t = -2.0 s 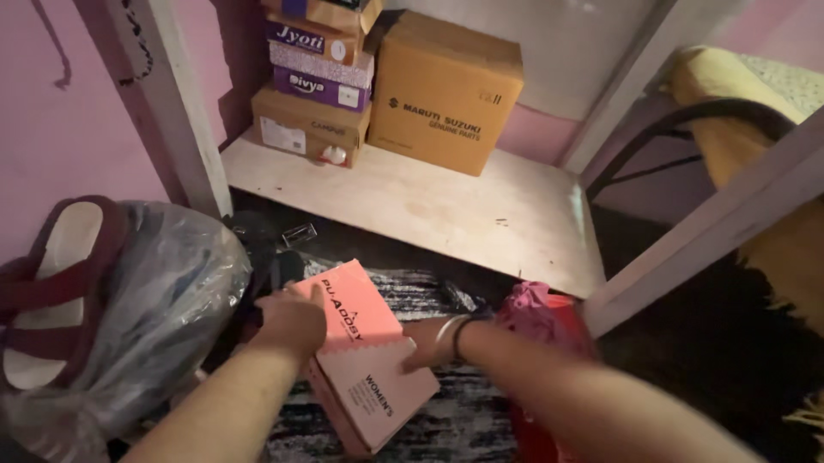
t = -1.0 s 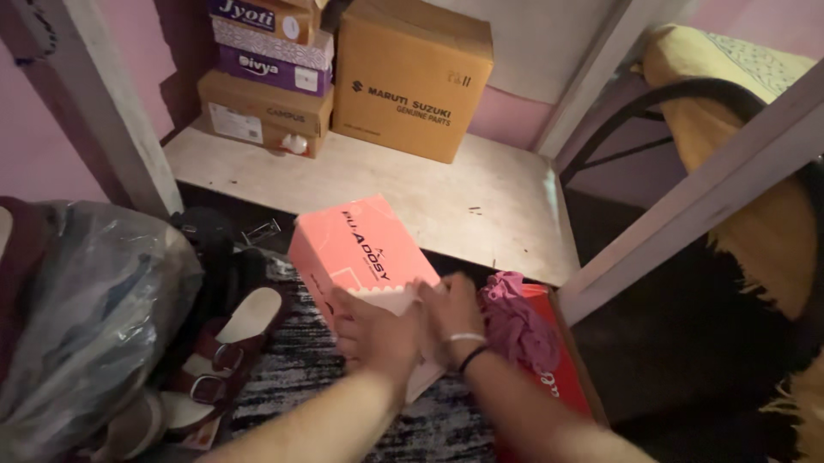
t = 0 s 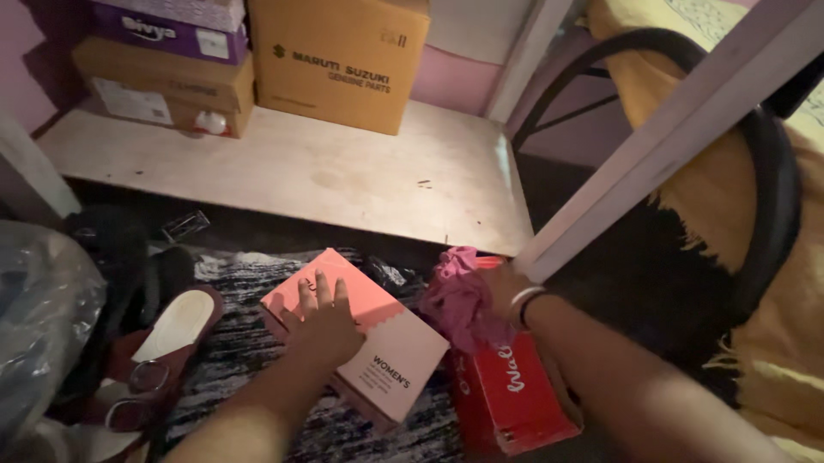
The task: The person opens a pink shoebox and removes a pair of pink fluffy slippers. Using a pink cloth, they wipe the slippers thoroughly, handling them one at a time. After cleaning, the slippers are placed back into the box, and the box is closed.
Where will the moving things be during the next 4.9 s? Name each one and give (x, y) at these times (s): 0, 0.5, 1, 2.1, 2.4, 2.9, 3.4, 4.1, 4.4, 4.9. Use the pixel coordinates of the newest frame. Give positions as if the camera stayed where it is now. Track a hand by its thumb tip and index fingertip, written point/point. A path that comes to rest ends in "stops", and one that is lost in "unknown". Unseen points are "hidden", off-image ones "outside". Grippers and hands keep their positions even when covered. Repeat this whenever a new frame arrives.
pink shoebox: (357, 334) (366, 332) (325, 341) (295, 367) (322, 340) (303, 351) (303, 363) (313, 357) (318, 344) (309, 350)
dark pink cloth: (463, 302) (459, 295) (353, 345) (292, 309) (239, 329) (292, 384) (298, 294) (292, 412) (414, 371) (379, 377)
left hand: (362, 333)/(337, 275) (315, 338)/(311, 270) (298, 382)/(247, 329) (275, 438)/(215, 364) (272, 438)/(215, 366) (268, 439)/(209, 371) (275, 440)/(213, 371) (268, 444)/(225, 376) (302, 415)/(322, 376) (338, 407)/(362, 372)
right hand: (480, 316)/(478, 272) (467, 303)/(454, 291) (377, 358)/(368, 315) (348, 284)/(366, 253) (253, 341)/(269, 301) (340, 388)/(317, 347) (302, 300)/(332, 275) (338, 420)/(312, 377) (419, 336)/(427, 319) (396, 404)/(378, 359)

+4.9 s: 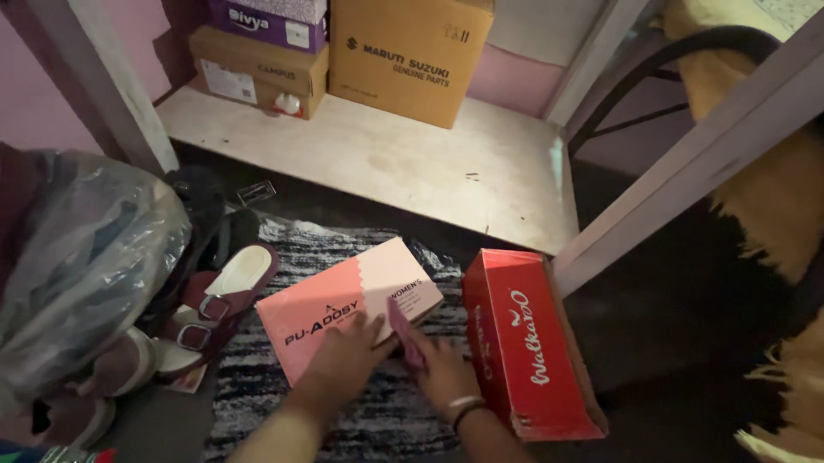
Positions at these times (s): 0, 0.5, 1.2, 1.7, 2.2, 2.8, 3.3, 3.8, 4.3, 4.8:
pink shoebox: (350, 309) (347, 311) (347, 296) (352, 308) (353, 303) (356, 305) (363, 314) (345, 298) (344, 286) (336, 291)
dark pink cloth: (408, 337) (405, 351) (405, 361) (428, 358) (514, 313) (525, 328) stops
left hand: (369, 362)/(394, 337) (354, 372)/(389, 356) (363, 355)/(381, 336) (365, 350)/(374, 311) (369, 363)/(378, 309) (370, 347)/(381, 310) (355, 320)/(382, 277) (302, 294)/(275, 261) (335, 333)/(344, 303) (290, 351)/(276, 342)
right hand: (421, 372)/(409, 329) (411, 365)/(402, 339) (421, 350)/(408, 332) (446, 316)/(426, 318) (494, 285)/(530, 268) (404, 388)/(398, 339) (402, 396)/(401, 349) (394, 382)/(396, 342) (417, 321)/(430, 292) (429, 308)/(453, 295)

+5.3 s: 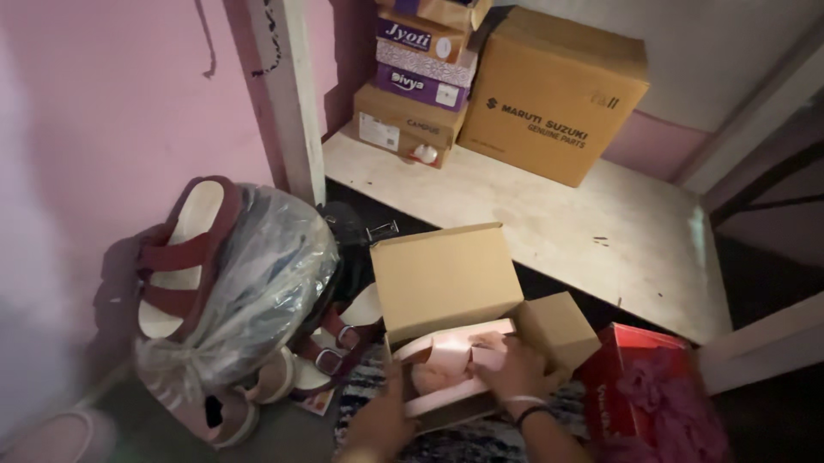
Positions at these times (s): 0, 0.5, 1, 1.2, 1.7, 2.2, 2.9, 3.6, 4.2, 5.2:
pink shoebox: (461, 332) (442, 339) (480, 402) stops
dark pink cloth: (669, 405) (669, 405) (669, 405) (669, 405) (649, 383) (615, 298) (537, 284) (525, 250) (574, 321) (561, 345)
pink fluffy slipper: (470, 370) (489, 343) (570, 321) (570, 327) (546, 327) (547, 305) (455, 166) (404, 276) (410, 270) (380, 266)
left hand: (413, 429)/(384, 358) (443, 344)/(395, 301) (539, 296)/(570, 300) (524, 285)/(558, 287) (516, 292)/(549, 296) (543, 260)/(594, 252) (517, 92)/(545, 91) (479, 297)/(489, 283) (459, 260)/(473, 242) (421, 222)/(439, 227)
right hand: (475, 370)/(504, 344) (530, 315)/(535, 295) (608, 292)/(621, 270) (612, 314)/(616, 291) (626, 377)/(661, 340) (604, 294)/(615, 263) (529, 223)/(516, 190) (501, 254)/(488, 222) (558, 298)/(542, 253) (518, 354)/(498, 347)

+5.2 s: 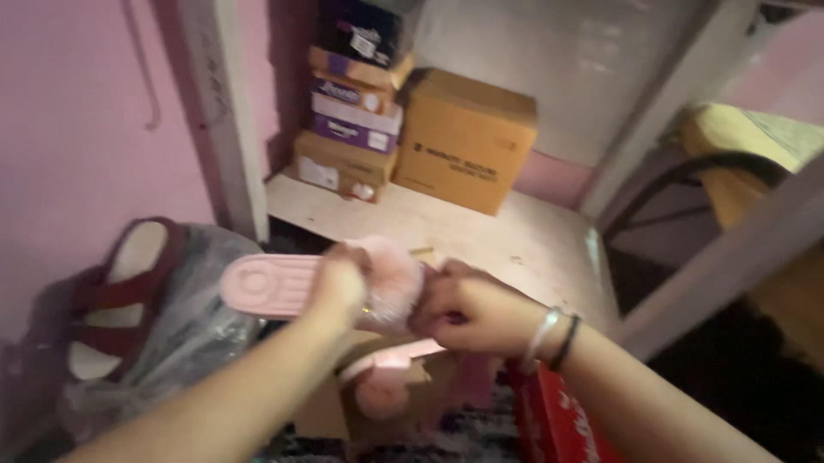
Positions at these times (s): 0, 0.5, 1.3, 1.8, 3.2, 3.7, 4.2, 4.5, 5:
dark pink cloth: (463, 328) (419, 256) (432, 284) (453, 283) (420, 271) (408, 253) (393, 350) (480, 243) (421, 251)
pink fluffy slipper: (328, 286) (331, 276) (384, 266) (403, 278) (415, 265) (410, 270) (341, 247) (366, 251) (414, 259)
left hand: (363, 246)/(380, 250) (363, 247)/(374, 240) (373, 217)/(418, 228) (393, 229)/(406, 267) (377, 219)/(435, 238) (371, 219)/(415, 234) (289, 211)/(328, 199) (315, 218)/(362, 212) (370, 210)/(415, 226)
right hand: (437, 342)/(423, 340) (422, 291)/(412, 229) (405, 307)/(455, 225) (454, 279)/(463, 223) (435, 294)/(417, 257) (399, 259)/(394, 253) (409, 365)/(368, 358) (486, 200)/(486, 193) (417, 252)/(414, 246)

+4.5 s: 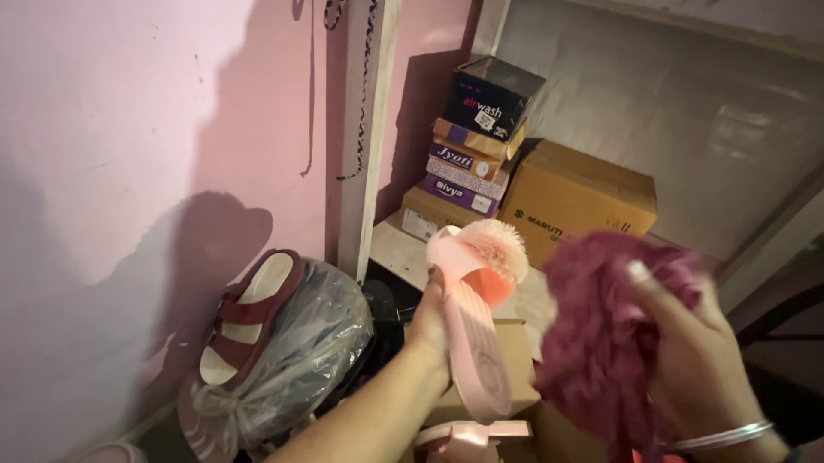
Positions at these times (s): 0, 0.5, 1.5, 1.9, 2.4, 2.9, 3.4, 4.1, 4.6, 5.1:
dark pink cloth: (612, 334) (534, 324) (525, 413) (540, 292) (518, 302) (662, 348) (647, 276) (535, 357) (641, 316) (589, 317)
pink fluffy slipper: (474, 309) (527, 330) (430, 290) (508, 375) (508, 359) (511, 330) (543, 369) (480, 294) (518, 364) (491, 354)
left hand: (434, 267)/(475, 269) (493, 273)/(530, 296) (402, 244)/(434, 239) (518, 305)/(527, 301) (501, 302)/(528, 314) (480, 282)/(518, 302) (525, 296)/(573, 342) (446, 258)/(487, 274) (525, 325)/(552, 355) (488, 317)/(508, 322)
right hand: (621, 289)/(618, 279) (527, 322)/(523, 314) (534, 417)/(489, 390) (549, 327)/(537, 276) (531, 342)/(517, 285) (631, 310)/(621, 288) (655, 275)/(636, 268) (530, 338)/(523, 311) (642, 292)/(637, 280) (591, 304)/(581, 303)

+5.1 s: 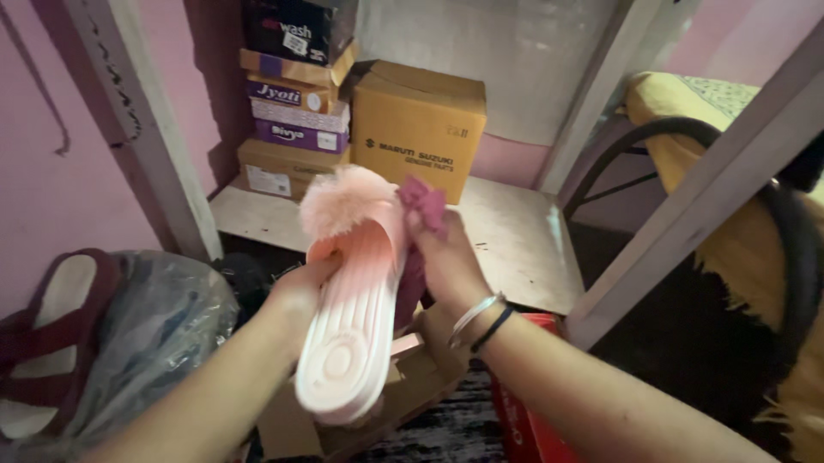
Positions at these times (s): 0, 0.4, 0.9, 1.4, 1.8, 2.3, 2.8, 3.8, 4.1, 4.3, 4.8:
dark pink cloth: (418, 225) (361, 304) (338, 276) (352, 316) (399, 301) (471, 222) (416, 253) (422, 236) (411, 234) (449, 224) (444, 294)
pink fluffy slipper: (352, 289) (278, 248) (264, 241) (301, 238) (357, 265) (384, 303) (355, 285) (410, 294) (403, 290) (411, 292) (372, 330)
left hand: (338, 256)/(361, 254) (249, 243)/(261, 239) (257, 241)/(276, 229) (288, 230)/(320, 224) (355, 241)/(386, 247) (389, 272)/(415, 282) (353, 260)/(375, 271) (374, 289)/(374, 262) (372, 282)/(372, 258) (370, 290)/(383, 246) (354, 324)/(390, 285)
right hand: (413, 212)/(412, 214) (352, 277)/(341, 267) (341, 335)/(321, 276) (391, 348)/(340, 313) (408, 276)/(376, 256) (481, 220)/(474, 193) (431, 245)/(424, 211) (435, 232)/(427, 226) (414, 249)/(415, 234) (461, 229)/(446, 226) (440, 328)/(427, 283)

